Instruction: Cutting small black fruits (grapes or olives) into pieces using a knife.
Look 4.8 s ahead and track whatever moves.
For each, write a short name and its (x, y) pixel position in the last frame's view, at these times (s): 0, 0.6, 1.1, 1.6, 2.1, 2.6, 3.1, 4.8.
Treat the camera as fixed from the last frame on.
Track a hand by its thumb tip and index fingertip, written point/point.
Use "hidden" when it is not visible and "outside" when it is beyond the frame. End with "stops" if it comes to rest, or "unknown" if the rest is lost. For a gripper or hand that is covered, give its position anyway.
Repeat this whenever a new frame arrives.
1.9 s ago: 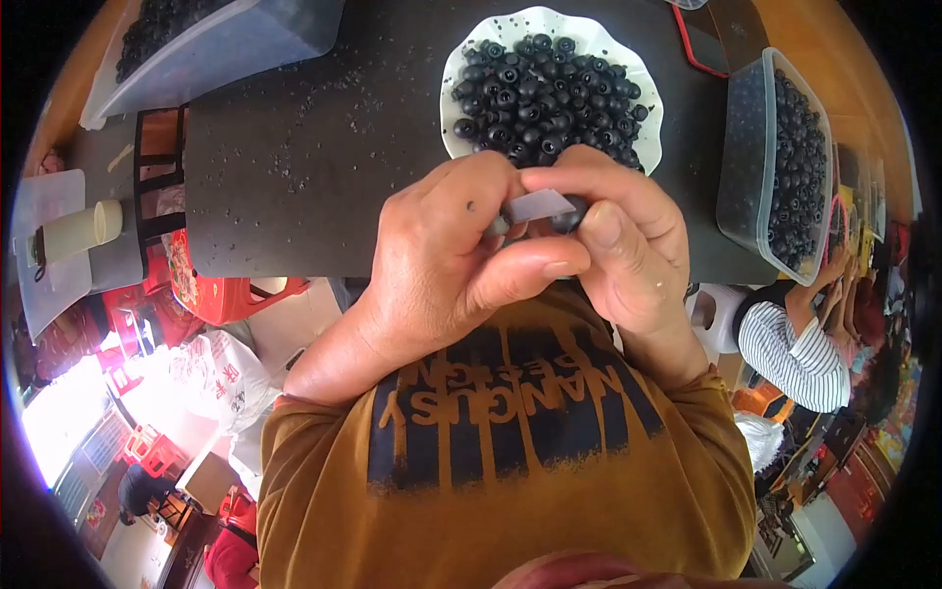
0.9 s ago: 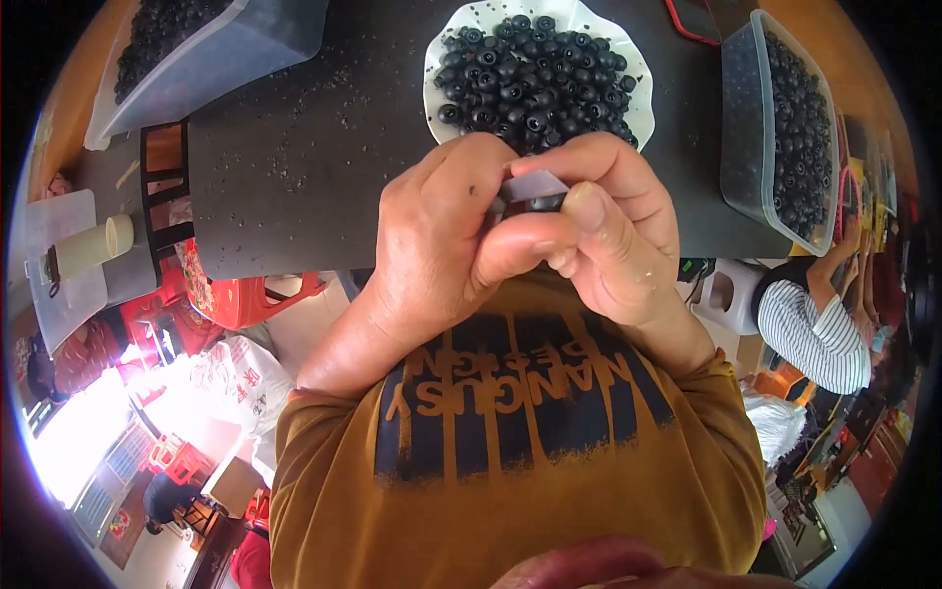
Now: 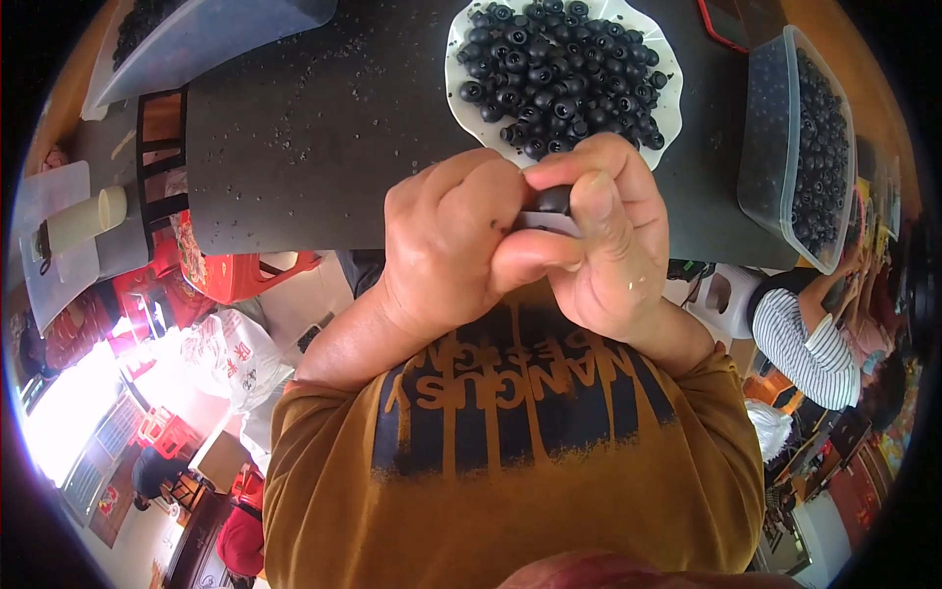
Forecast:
small knife with pale green handle: (530, 221) (487, 204) (501, 213) (520, 218) (519, 212) (545, 181) (538, 190) (551, 218)
small round black piece: hidden hidden (694, 137) (664, 130) (711, 148) (640, 201) (589, 184) (574, 232)
left hand: (598, 275)/(509, 208) (547, 234)/(466, 208) (561, 226)/(490, 211) (550, 220)/(505, 219) (558, 217)/(511, 215) (604, 216)/(570, 208) (598, 233)/(550, 200) (607, 282)/(526, 200)
right hand: (602, 194)/(543, 181) (888, 201)/(883, 185) (803, 152)/(819, 130) (662, 149)/(676, 137) (701, 158)/(704, 141) (652, 220)/(649, 168) (641, 191)/(559, 148) (624, 198)/(581, 207)

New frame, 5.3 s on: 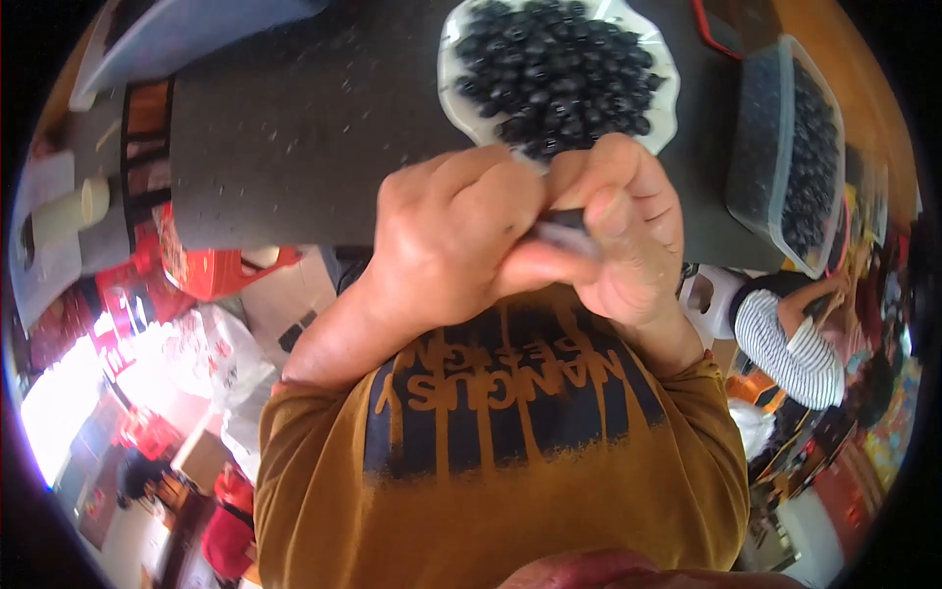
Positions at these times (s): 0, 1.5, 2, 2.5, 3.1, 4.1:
small knife with pale green handle: (546, 233) (483, 225) (481, 227) (518, 183) (504, 187) (494, 189)
small round black piece: hidden (654, 75) (650, 74) (592, 161) (531, 195) hidden
left hand: (593, 284)/(506, 214) (552, 271)/(464, 220) (553, 268)/(464, 222) (591, 255)/(502, 189) (574, 260)/(491, 190) (574, 237)/(471, 187)
right hand: (608, 208)/(574, 207) (743, 152)/(746, 149) (652, 87)/(656, 68) (630, 142)/(577, 137) (567, 167)/(539, 167) (721, 167)/(717, 156)

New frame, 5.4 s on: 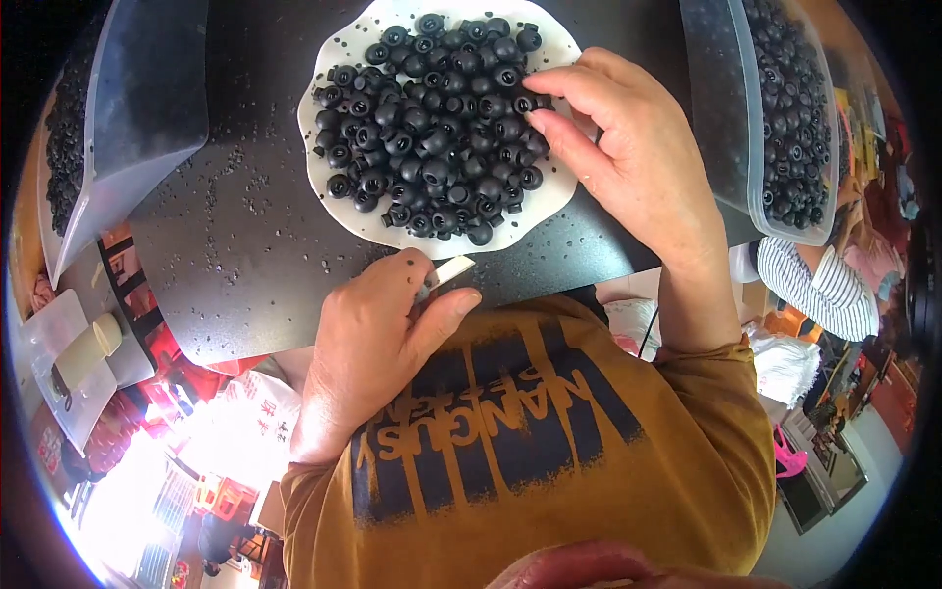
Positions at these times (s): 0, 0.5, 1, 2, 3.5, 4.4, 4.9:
small knife with pale green handle: (436, 278) (431, 286) (426, 288) (378, 323) (379, 325) (401, 337) (392, 327)
small round black piece: (542, 103) (537, 100) (537, 98) (394, 339) (397, 350) (427, 331) (436, 326)
left hand: (470, 299)/(421, 296) (465, 302)/(417, 299) (461, 303)/(417, 303) (445, 393)/(377, 295) (460, 389)/(375, 309) (473, 386)/(396, 326) (476, 408)/(391, 319)
right hand: (551, 117)/(549, 93) (556, 117)/(559, 103) (555, 114)/(553, 96) (412, 313)/(385, 296) (423, 316)/(404, 324) (448, 296)/(426, 315) (462, 276)/(429, 301)

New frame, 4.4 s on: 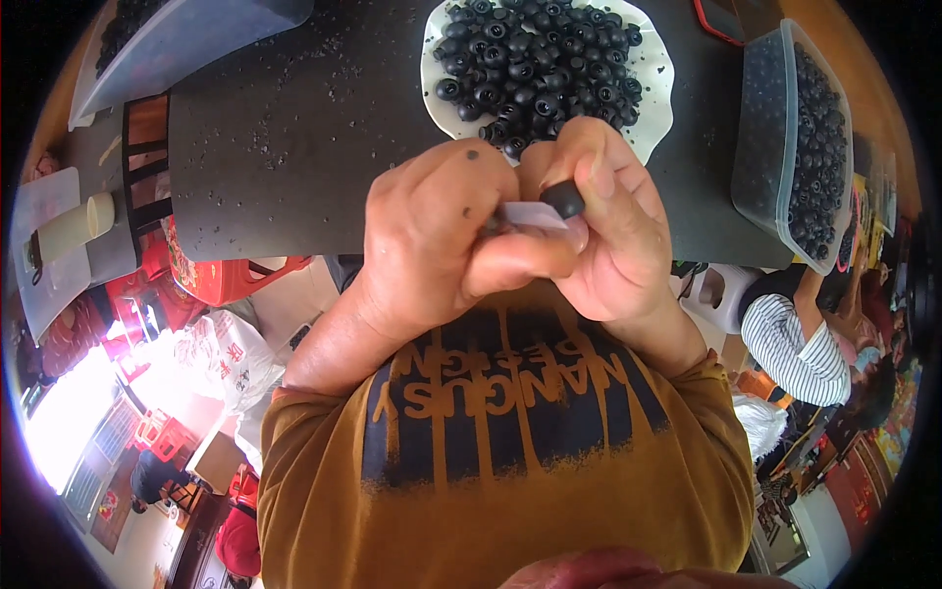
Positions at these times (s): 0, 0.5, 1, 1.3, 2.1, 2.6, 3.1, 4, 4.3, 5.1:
small knife with pale green handle: (512, 215) (511, 199) (450, 159) (460, 160) (470, 189) (475, 186) (471, 192) (512, 178) (517, 188) (514, 179)
small round black piece: hidden hidden hidden hidden (628, 60) (620, 53) (641, 121) (570, 184) (557, 199) (543, 187)
left hand: (579, 274)/(502, 208) (583, 295)/(498, 201) (505, 184)/(452, 187) (522, 175)/(460, 179) (520, 199)/(463, 196) (516, 198)/(468, 192) (522, 204)/(474, 192) (588, 235)/(505, 187) (593, 258)/(506, 177) (582, 242)/(498, 176)
right hand: (600, 165)/(561, 186) (617, 151)/(572, 171) (845, 257)/(842, 246) (859, 237)/(853, 233) (645, 79)/(647, 64) (626, 64)/(625, 44) (685, 134)/(587, 70) (612, 184)/(558, 152) (609, 190)/(555, 172) (586, 151)/(531, 162)

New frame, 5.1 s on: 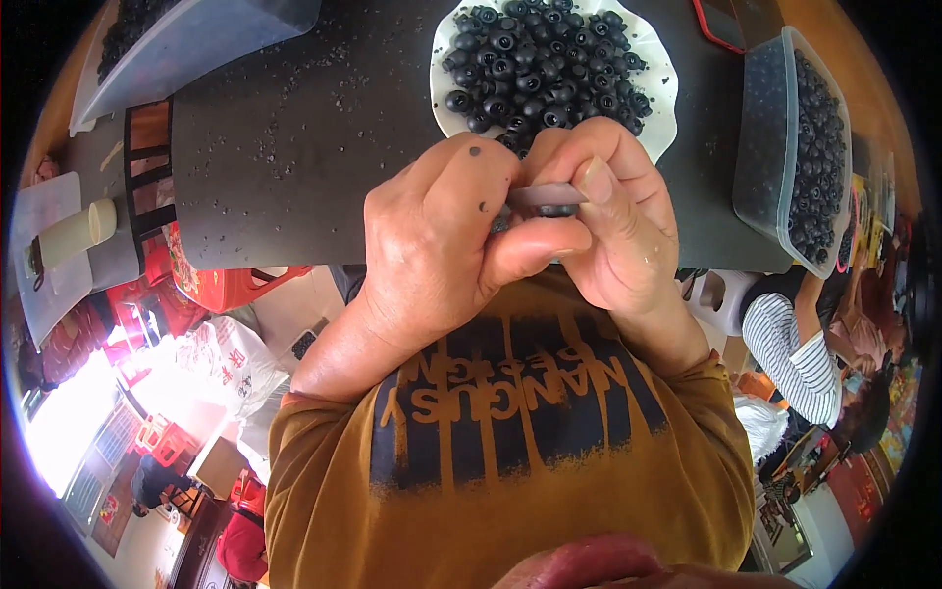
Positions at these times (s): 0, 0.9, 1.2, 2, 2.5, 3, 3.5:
small knife with pale green handle: (525, 196) (525, 211) (540, 228) (446, 183) (451, 190) (480, 214) (486, 212)
small round black piece: (555, 206) (545, 219) (557, 232) (866, 265) hidden hidden hidden
left hand: (591, 257)/(509, 192) (588, 258)/(500, 198) (594, 264)/(504, 204) (511, 190)/(440, 185) (498, 195)/(441, 200) (508, 224)/(463, 223) (514, 225)/(470, 219)
right hand: (596, 170)/(543, 180) (588, 190)/(541, 192) (601, 207)/(558, 203) (874, 281)/(867, 272) (810, 231)/(813, 229) (651, 115)/(650, 91) (639, 99)/(637, 82)

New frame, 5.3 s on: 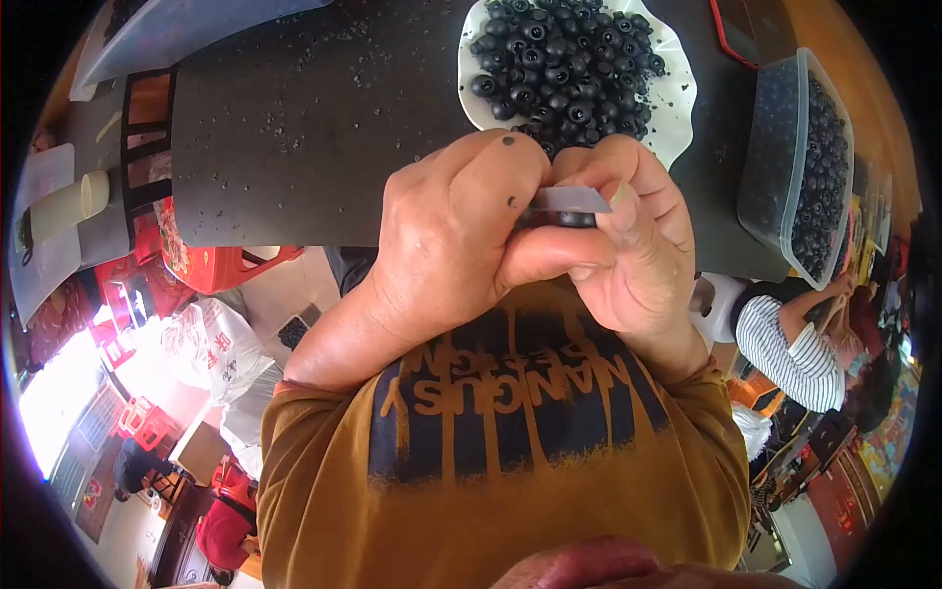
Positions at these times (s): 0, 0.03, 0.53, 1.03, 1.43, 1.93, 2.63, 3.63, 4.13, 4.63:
small knife with pale green handle: (546, 202) (545, 202) (545, 230) (473, 195) (483, 188) (521, 214) (574, 222) (531, 201) (547, 174) (544, 189)
small round black piece: (575, 215) (574, 215) (559, 214) (841, 237) hidden hidden hidden hidden hidden hidden
small round black piece: hidden hidden hidden hidden hidden hidden (621, 139) (626, 134) (615, 177) (582, 205)
left hand: (606, 274)/(525, 190) (606, 273)/(525, 190) (587, 267)/(495, 208) (546, 229)/(450, 201) (549, 200)/(462, 189) (548, 231)/(506, 217) (574, 244)/(580, 196) (558, 214)/(546, 166) (610, 217)/(559, 185) (606, 269)/(533, 179)
right hand: (623, 197)/(576, 194) (624, 198)/(576, 196) (602, 198)/(560, 197) (850, 253)/(854, 248) (851, 248)/(845, 248) (750, 205)/(760, 202) (625, 156)/(634, 133) (635, 150)/(639, 134) (642, 192)/(624, 144) (619, 189)/(563, 180)

